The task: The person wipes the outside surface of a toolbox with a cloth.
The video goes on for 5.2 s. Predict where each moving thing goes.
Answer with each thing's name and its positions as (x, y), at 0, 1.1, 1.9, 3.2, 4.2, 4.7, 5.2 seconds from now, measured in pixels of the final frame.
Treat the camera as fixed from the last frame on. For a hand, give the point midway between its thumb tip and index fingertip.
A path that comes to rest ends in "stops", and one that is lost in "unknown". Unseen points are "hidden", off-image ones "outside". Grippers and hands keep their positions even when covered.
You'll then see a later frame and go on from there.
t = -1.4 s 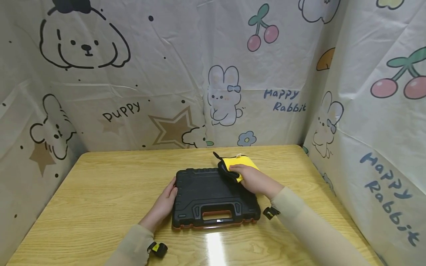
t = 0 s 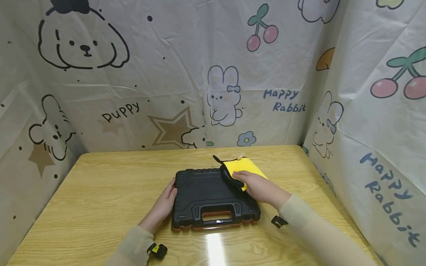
yellow cloth with black trim: (242, 171) (251, 196) (255, 203) (267, 191) (281, 171) (279, 169) (269, 177)
right hand: (235, 179) (245, 207) (249, 214) (268, 187) (283, 162) (280, 161) (269, 178)

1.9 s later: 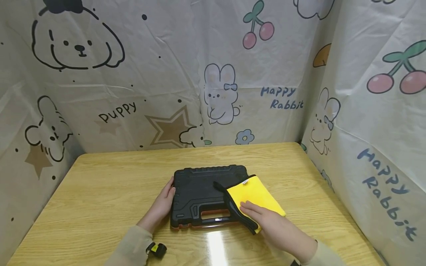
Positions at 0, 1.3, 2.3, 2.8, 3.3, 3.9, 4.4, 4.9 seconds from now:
yellow cloth with black trim: (253, 200) (265, 189) (279, 168) (277, 166) (267, 174) (274, 184) (274, 187) (274, 189)
right hand: (247, 212) (266, 185) (281, 159) (278, 159) (268, 175) (261, 190) (260, 195) (260, 197)

